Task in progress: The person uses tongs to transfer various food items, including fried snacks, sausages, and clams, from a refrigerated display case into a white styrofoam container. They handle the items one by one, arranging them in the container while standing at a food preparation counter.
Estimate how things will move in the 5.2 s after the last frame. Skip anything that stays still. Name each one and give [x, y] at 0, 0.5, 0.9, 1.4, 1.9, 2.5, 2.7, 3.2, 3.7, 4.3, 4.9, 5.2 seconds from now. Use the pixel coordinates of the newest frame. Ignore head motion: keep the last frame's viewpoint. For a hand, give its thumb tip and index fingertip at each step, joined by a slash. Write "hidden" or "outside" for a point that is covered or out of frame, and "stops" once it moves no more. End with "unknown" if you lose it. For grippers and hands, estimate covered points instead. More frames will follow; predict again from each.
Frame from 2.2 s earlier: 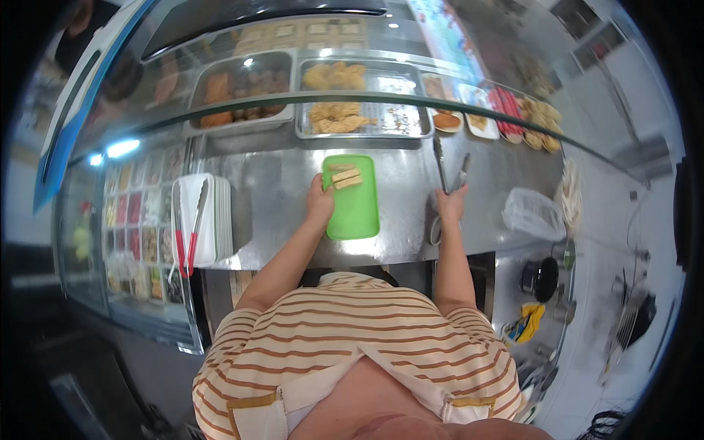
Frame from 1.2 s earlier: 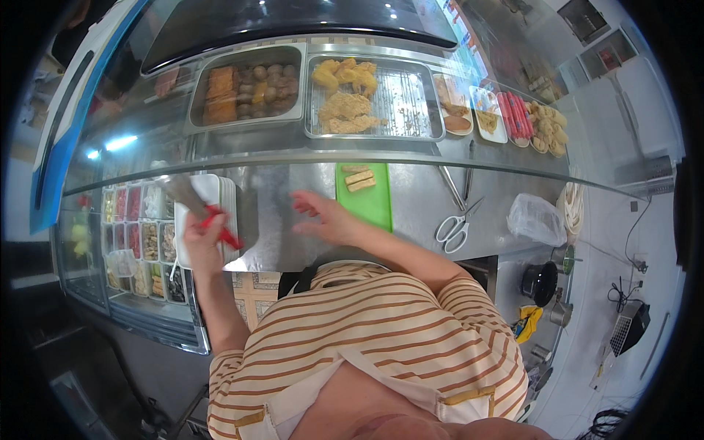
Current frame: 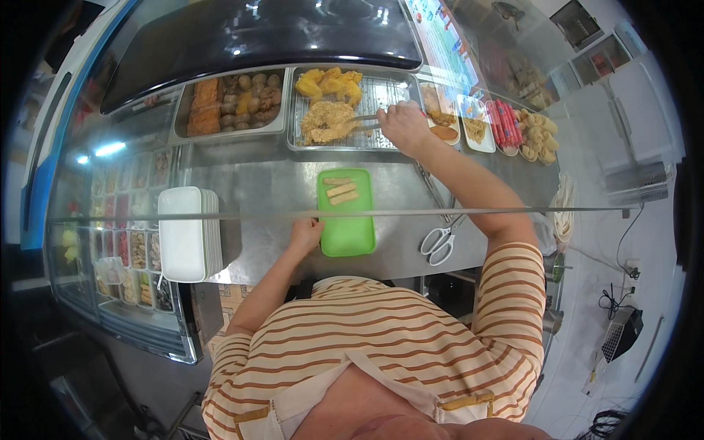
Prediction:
red-handled tongs: [376, 121] [401, 139] [393, 224] [371, 144] [337, 132] [349, 137] [361, 133] [337, 99] [357, 112] [334, 136] [406, 198] [391, 223]
long breaded fried chicken piece: [333, 131] [338, 134] [337, 216] stops
small breaded fried chicken piece: hidden hidden hidden hidden [309, 130] [309, 130] [309, 130] [309, 130] [309, 130] [314, 126] [336, 197] [348, 232]
right hand: [393, 126]/[391, 118] [424, 148]/[421, 137] [417, 232]/[411, 219] [392, 148]/[385, 139] [353, 138]/[354, 130] [374, 146]/[373, 137] [382, 140]/[382, 132] [362, 107]/[360, 106] [372, 128]/[371, 117] [354, 154]/[354, 145] [428, 203]/[412, 188] [423, 220]/[404, 210]

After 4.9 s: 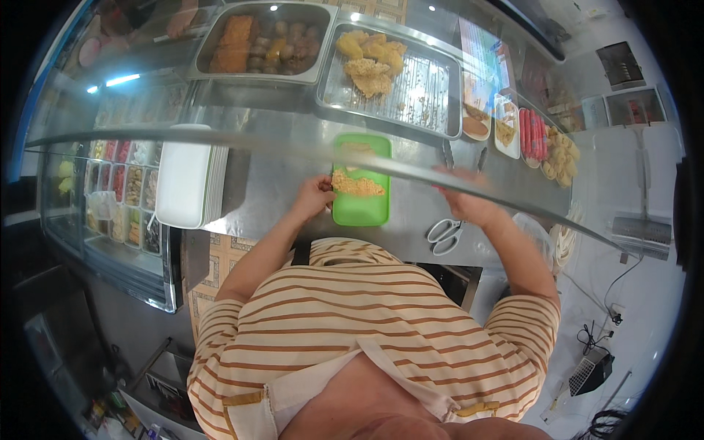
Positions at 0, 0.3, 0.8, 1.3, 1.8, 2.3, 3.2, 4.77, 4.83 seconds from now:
red-handled tongs: [433, 181] [406, 203] [402, 211] [404, 186] [405, 173] [403, 173] [404, 172] [402, 178] [402, 178]
green rectangular tray: [361, 180] [361, 180] [347, 181] [317, 178] [318, 176] [318, 175] [317, 175] [330, 172] [330, 172]
white rectangular tray: [184, 177] [184, 177] [184, 177] [184, 177] [184, 177] [184, 177] [184, 177] [165, 156] [158, 158]
small breaded fried chicken piece: [357, 163] [360, 202] [349, 207] [323, 192] stops
left hand: [335, 194]/[337, 186] [335, 196]/[336, 186] [321, 196]/[323, 188] [299, 194]/[299, 188] [300, 189]/[299, 188] [301, 189]/[300, 187] [301, 191]/[299, 186] [144, 178]/[143, 184] [136, 179]/[136, 184]
right hand: [450, 192]/[439, 173] [438, 207]/[422, 193] [424, 221]/[413, 203] [399, 208]/[412, 194] [401, 195]/[418, 183] [399, 194]/[417, 186] [400, 194]/[416, 186] [452, 206]/[475, 201] [454, 197]/[479, 192]

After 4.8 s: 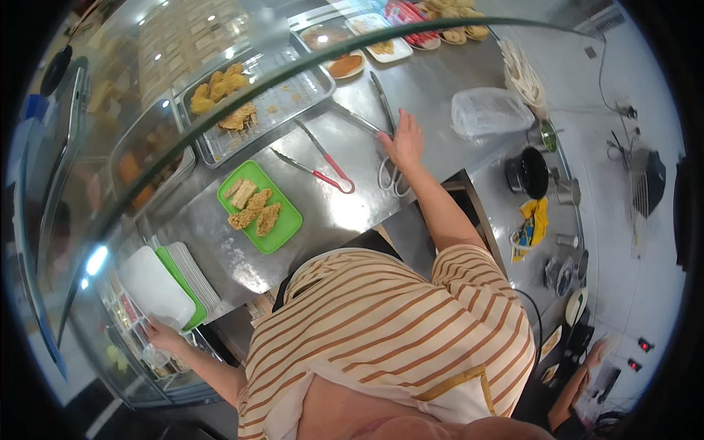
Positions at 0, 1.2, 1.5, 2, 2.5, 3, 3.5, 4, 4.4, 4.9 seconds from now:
silver metal tongs: [374, 117] [239, 339] [247, 383] [226, 377] [240, 342] [251, 340] [282, 262] [279, 122] [255, 97] [245, 92]
white rectangular tray: [156, 289] [237, 366] [248, 384] [219, 381] [201, 330] [197, 306] [180, 266] [174, 287] stops
wide breaded fried chicken piece: hidden hidden hidden hidden hidden hidden hidden [226, 108] [226, 108] [212, 99]
left hand: [151, 316]/[154, 318] [253, 392]/[237, 377] [250, 400]/[248, 392] [217, 397]/[217, 388] [193, 354]/[189, 342] [184, 327]/[182, 313] [166, 285]/[164, 290] [242, 281]/[239, 274] [276, 240]/[273, 234] [272, 235]/[270, 229]
right hand: [384, 136]/[401, 113] [259, 333]/[245, 309] [254, 377]/[251, 372] [234, 374]/[237, 373] [248, 337]/[249, 338] [257, 330]/[259, 333] [292, 265]/[295, 250] [303, 134]/[301, 116] [272, 94]/[268, 87] [277, 87]/[268, 79]

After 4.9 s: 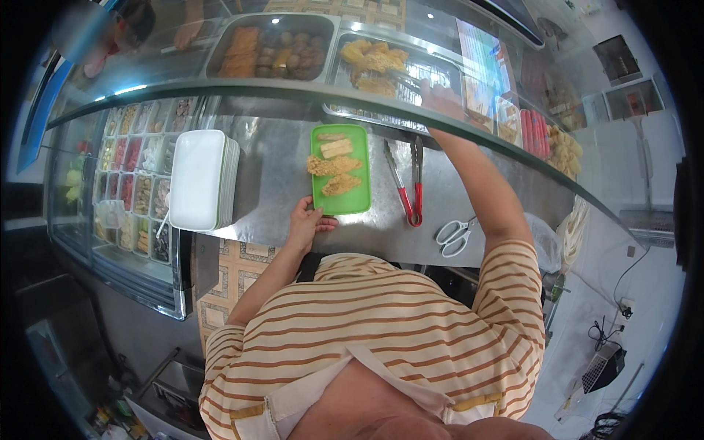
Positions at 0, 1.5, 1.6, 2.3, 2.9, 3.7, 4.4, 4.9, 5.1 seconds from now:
silver metal tongs: [411, 85] [374, 189] [371, 189] [371, 150] [300, 152] [310, 148] [395, 164] [404, 107] [405, 110]
white rectangular tray: [197, 180] [197, 180] [197, 180] [201, 173] [259, 183] [276, 173] [271, 192] [272, 200] [276, 192]
wide breaded fried chicken piece: [377, 63] [333, 176] [331, 177] [332, 144] [254, 148] [269, 141] [275, 164] [272, 177] [276, 168]
left hand: [321, 207]/[320, 199] [321, 209]/[321, 201] [321, 211]/[321, 204] [168, 201]/[167, 208] [224, 208]/[222, 213] [244, 196]/[243, 188] [249, 219]/[247, 212] [254, 223]/[250, 216] [253, 210]/[252, 214]
right hand: [429, 101]/[428, 89] [393, 199]/[383, 178] [392, 199]/[381, 177] [400, 165]/[390, 143] [335, 169]/[324, 143] [341, 163]/[329, 133] [379, 182]/[386, 156] [416, 117]/[419, 110] [413, 110]/[416, 103]

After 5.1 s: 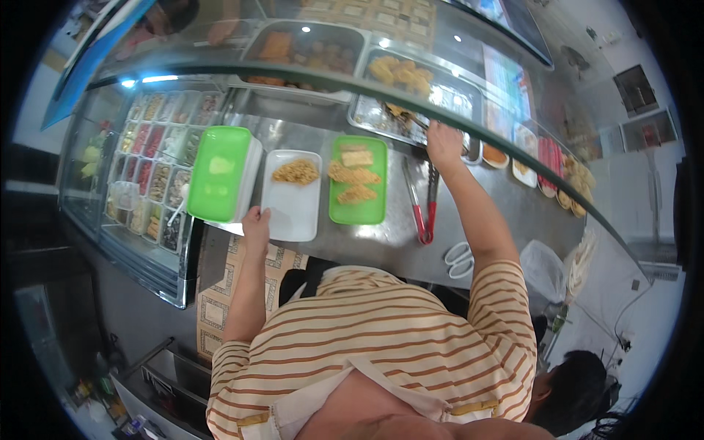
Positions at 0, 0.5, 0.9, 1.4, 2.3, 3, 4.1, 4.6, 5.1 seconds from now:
silver metal tongs: [426, 129] [437, 125] [436, 126] [394, 183] [442, 254] [488, 372] [212, 304] [172, 270] [156, 261]
green rectangular tray: [357, 180] [357, 180] [357, 180] [357, 180] [413, 247] [487, 356] [392, 425] stops
white rectangular tray: [292, 196] [298, 190] [292, 187] [270, 218] [264, 218] [332, 250] [181, 293] [148, 289] [147, 266]
long breaded fried chicken piece: [353, 175] [353, 175] [353, 175] [353, 175] [408, 227] [492, 350] hidden hidden hidden
small breaded fried chicken piece: [356, 195] [356, 195] [356, 195] [356, 195] [399, 251] [479, 351] hidden hidden hidden
wide breaded fried chicken piece: [295, 173] [299, 167] [288, 164] [261, 191] [267, 191] [352, 228] [167, 275] [135, 273] [139, 248]
left hand: [267, 211]/[266, 215] [275, 202]/[270, 203] [279, 197]/[279, 187] [261, 238]/[258, 217] [246, 234]/[250, 210] [319, 270]/[324, 245] [173, 315]/[172, 294] [144, 308]/[144, 290] [137, 281]/[141, 264]
right hand: [433, 129]/[437, 122] [447, 132]/[449, 123] [445, 134]/[448, 124] [381, 206]/[407, 183] [414, 265]/[421, 257] [474, 367]/[473, 367] [227, 307]/[219, 301] [167, 291]/[175, 285] [155, 289]/[156, 275]

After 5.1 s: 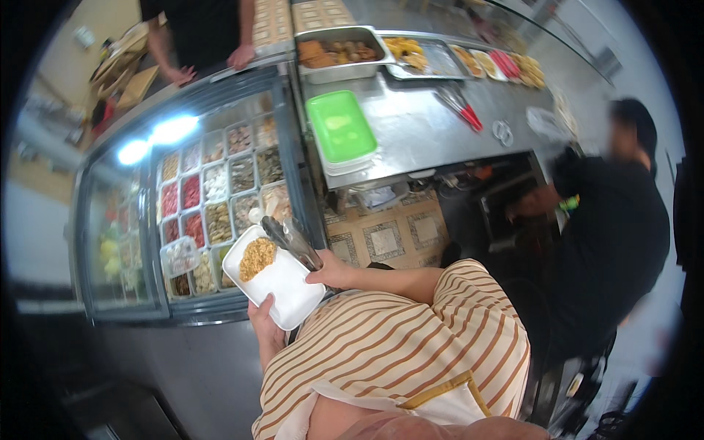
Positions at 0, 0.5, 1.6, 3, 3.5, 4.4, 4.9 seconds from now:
silver metal tongs: [297, 246] [332, 254] [317, 245] [290, 235] [205, 251] [94, 223] [86, 249]
white rectangular tray: [273, 277] [291, 270] hidden [176, 298] [125, 293] [86, 286] [88, 280]
wide breaded fried chicken piece: [257, 257] [282, 246] hidden [165, 285] [120, 279] [83, 277] [84, 270]
left hand: [271, 296]/[262, 280] [247, 258]/[277, 240] unknown
right hand: [308, 281]/[299, 267] [324, 284]/[320, 266] [320, 268]/[324, 260] [290, 252]/[302, 238] [196, 269]/[214, 264] [97, 227]/[96, 218] [91, 250]/[90, 242]

